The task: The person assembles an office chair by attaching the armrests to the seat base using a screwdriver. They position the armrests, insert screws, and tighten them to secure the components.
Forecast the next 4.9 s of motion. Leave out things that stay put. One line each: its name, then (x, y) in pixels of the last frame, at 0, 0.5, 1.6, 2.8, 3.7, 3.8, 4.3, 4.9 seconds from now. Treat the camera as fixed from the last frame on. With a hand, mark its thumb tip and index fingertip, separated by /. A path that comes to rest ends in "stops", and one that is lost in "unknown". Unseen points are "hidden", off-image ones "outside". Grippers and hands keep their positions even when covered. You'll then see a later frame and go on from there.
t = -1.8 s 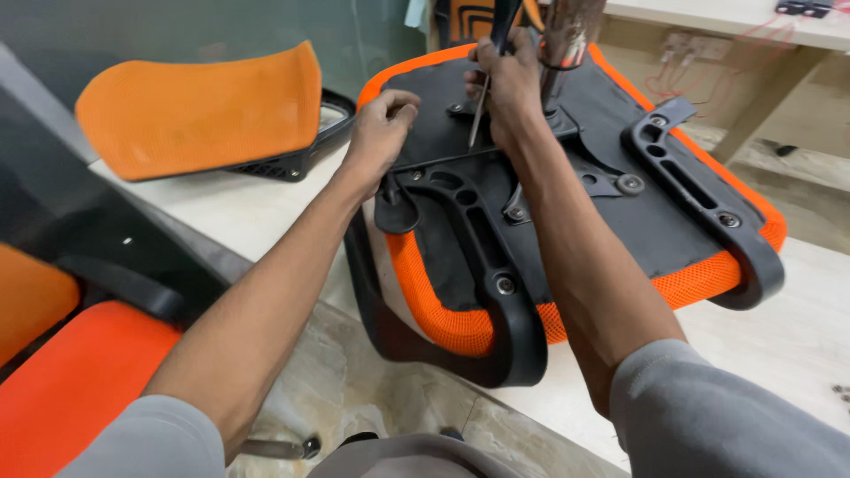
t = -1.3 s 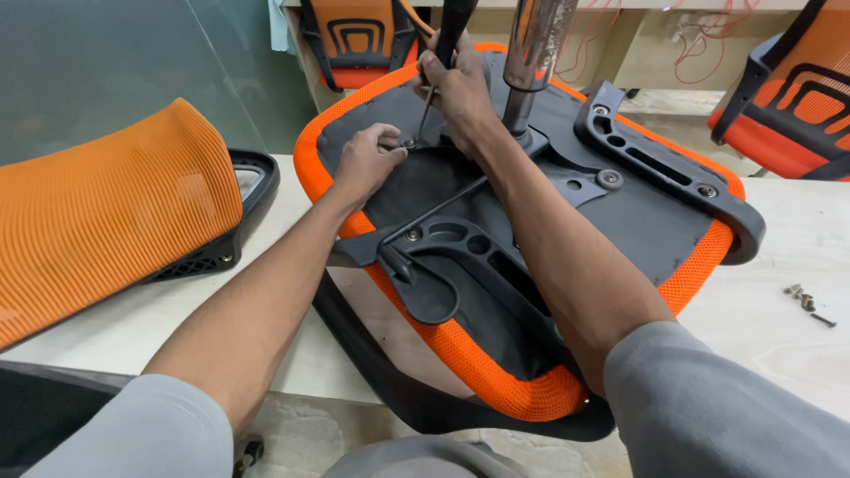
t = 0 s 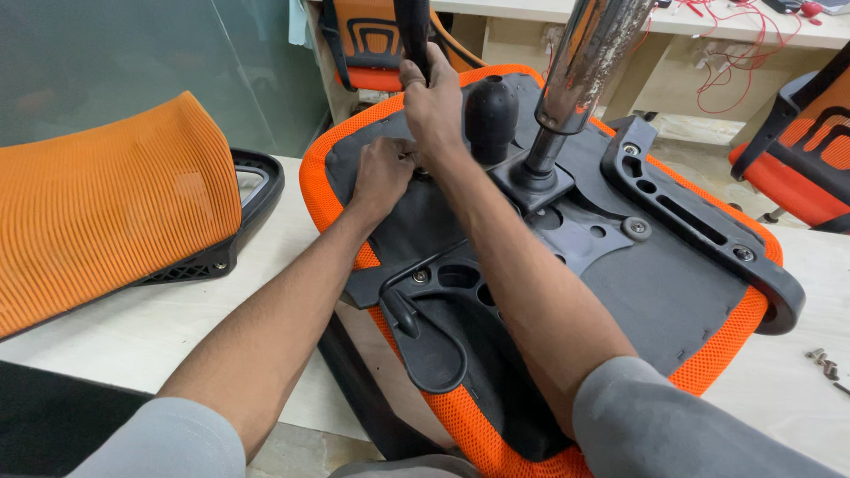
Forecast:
black-handled screwdriver: (417, 56) (403, 67) (385, 71) (405, 76) (407, 70) (407, 73) (412, 72) (406, 69)
right hand: (406, 66)/(403, 62) (411, 64)/(389, 70) (385, 78)/(376, 71) (406, 79)/(393, 78) (404, 73)/(389, 64) (412, 72)/(389, 67) (404, 77)/(393, 72) (396, 74)/(387, 64)

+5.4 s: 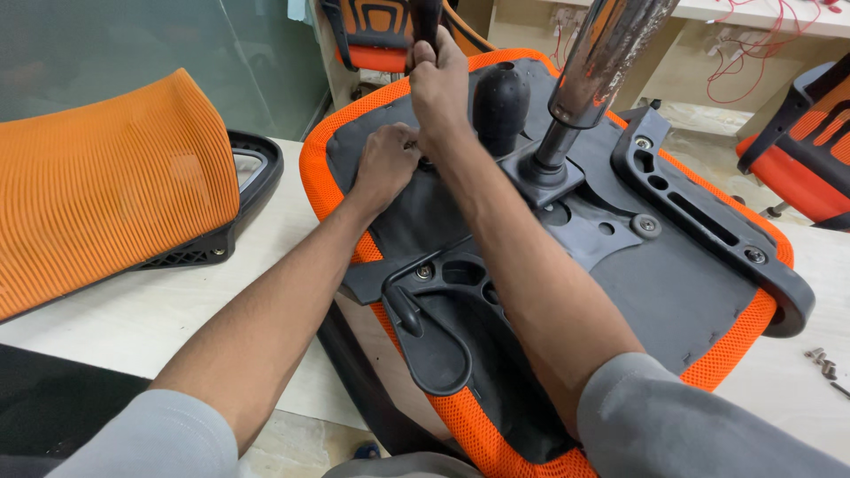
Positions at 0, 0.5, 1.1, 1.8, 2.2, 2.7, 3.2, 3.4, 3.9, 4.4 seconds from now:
black-handled screwdriver: (425, 48) (416, 51) (413, 58) (419, 55) (425, 54) (421, 53) (412, 63) (420, 51) (431, 51) (423, 29)
left hand: (422, 142)/(426, 134) (432, 145)/(425, 146) (434, 143)/(429, 148) (421, 143)/(425, 136) (426, 145)/(427, 140) (421, 148)/(416, 153) (430, 147)/(426, 148) stops
right hand: (418, 39)/(406, 49) (409, 52)/(399, 55) (413, 45)/(397, 62) (413, 55)/(402, 66) (423, 57)/(406, 58) (420, 56)/(404, 63) (419, 50)/(398, 55) (415, 49)/(401, 55) (406, 35)/(403, 47) (407, 53)/(397, 51)

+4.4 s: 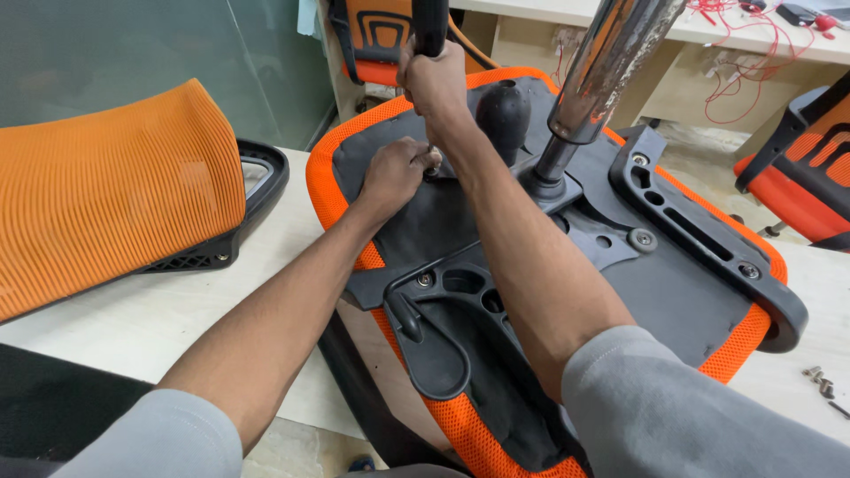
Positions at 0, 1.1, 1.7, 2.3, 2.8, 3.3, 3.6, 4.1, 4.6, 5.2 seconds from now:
black-handled screwdriver: (430, 48) (441, 45) (434, 53) (440, 48) (446, 53) (437, 54) (437, 51) (436, 53) (474, 73) (520, 159)
left hand: (436, 155)/(432, 160) (438, 154)/(435, 160) (438, 155)/(433, 161) (440, 155)/(438, 162) (435, 161)/(433, 161) (441, 159)/(437, 159) (440, 160)/(437, 155) (435, 161)/(435, 160) (447, 162)/(443, 152) (454, 188)/(451, 163)
right hand: (414, 71)/(405, 68) (416, 66)/(408, 51) (418, 75)/(412, 77) (417, 70)/(411, 42) (426, 57)/(422, 65) (424, 76)/(418, 64) (418, 63)/(412, 66) (411, 54)/(411, 64) (445, 89)/(435, 84) (481, 155)/(473, 151)

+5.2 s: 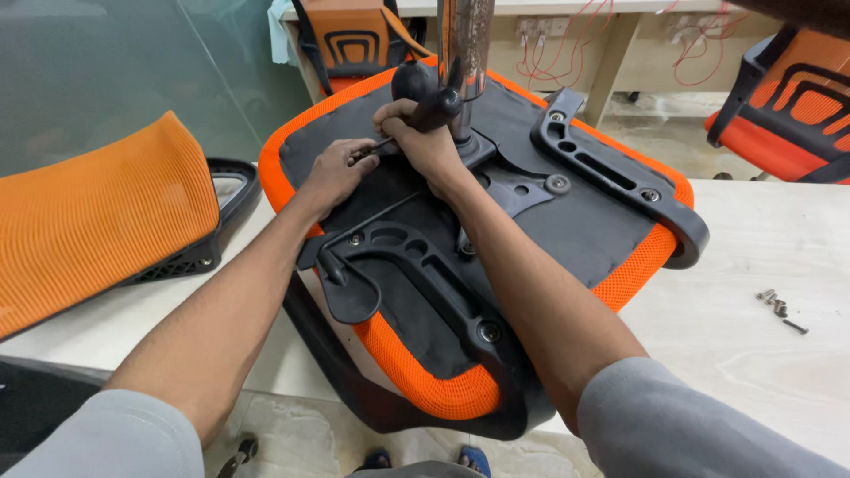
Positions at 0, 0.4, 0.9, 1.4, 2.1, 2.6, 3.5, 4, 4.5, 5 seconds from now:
black-handled screwdriver: (417, 122) (476, 154) (580, 267) (768, 282) (843, 358) outside outside stops
orange office chair seat with armrests and base: (475, 210) (475, 210) (475, 210) (475, 210) (475, 210) (475, 210) (475, 210) (475, 210) (475, 233) (467, 219)
left hand: (376, 159)/(374, 140) (403, 182)/(402, 171) (552, 249)/(552, 230) (735, 281)/(716, 269) (731, 353)/(725, 346) (692, 339)/(689, 344) (688, 354)/(676, 352) (686, 361)/(673, 357) (521, 389)/(479, 406) (493, 379)/(450, 400)
right hand: (386, 124)/(380, 123) (445, 134)/(441, 126) (591, 206)/(578, 209) (697, 251)/(686, 235) (786, 351)/(785, 327) (838, 361)/outside (704, 348)/(688, 321) (709, 324)/(691, 299) (634, 285)/(632, 237) (622, 267)/(618, 239)

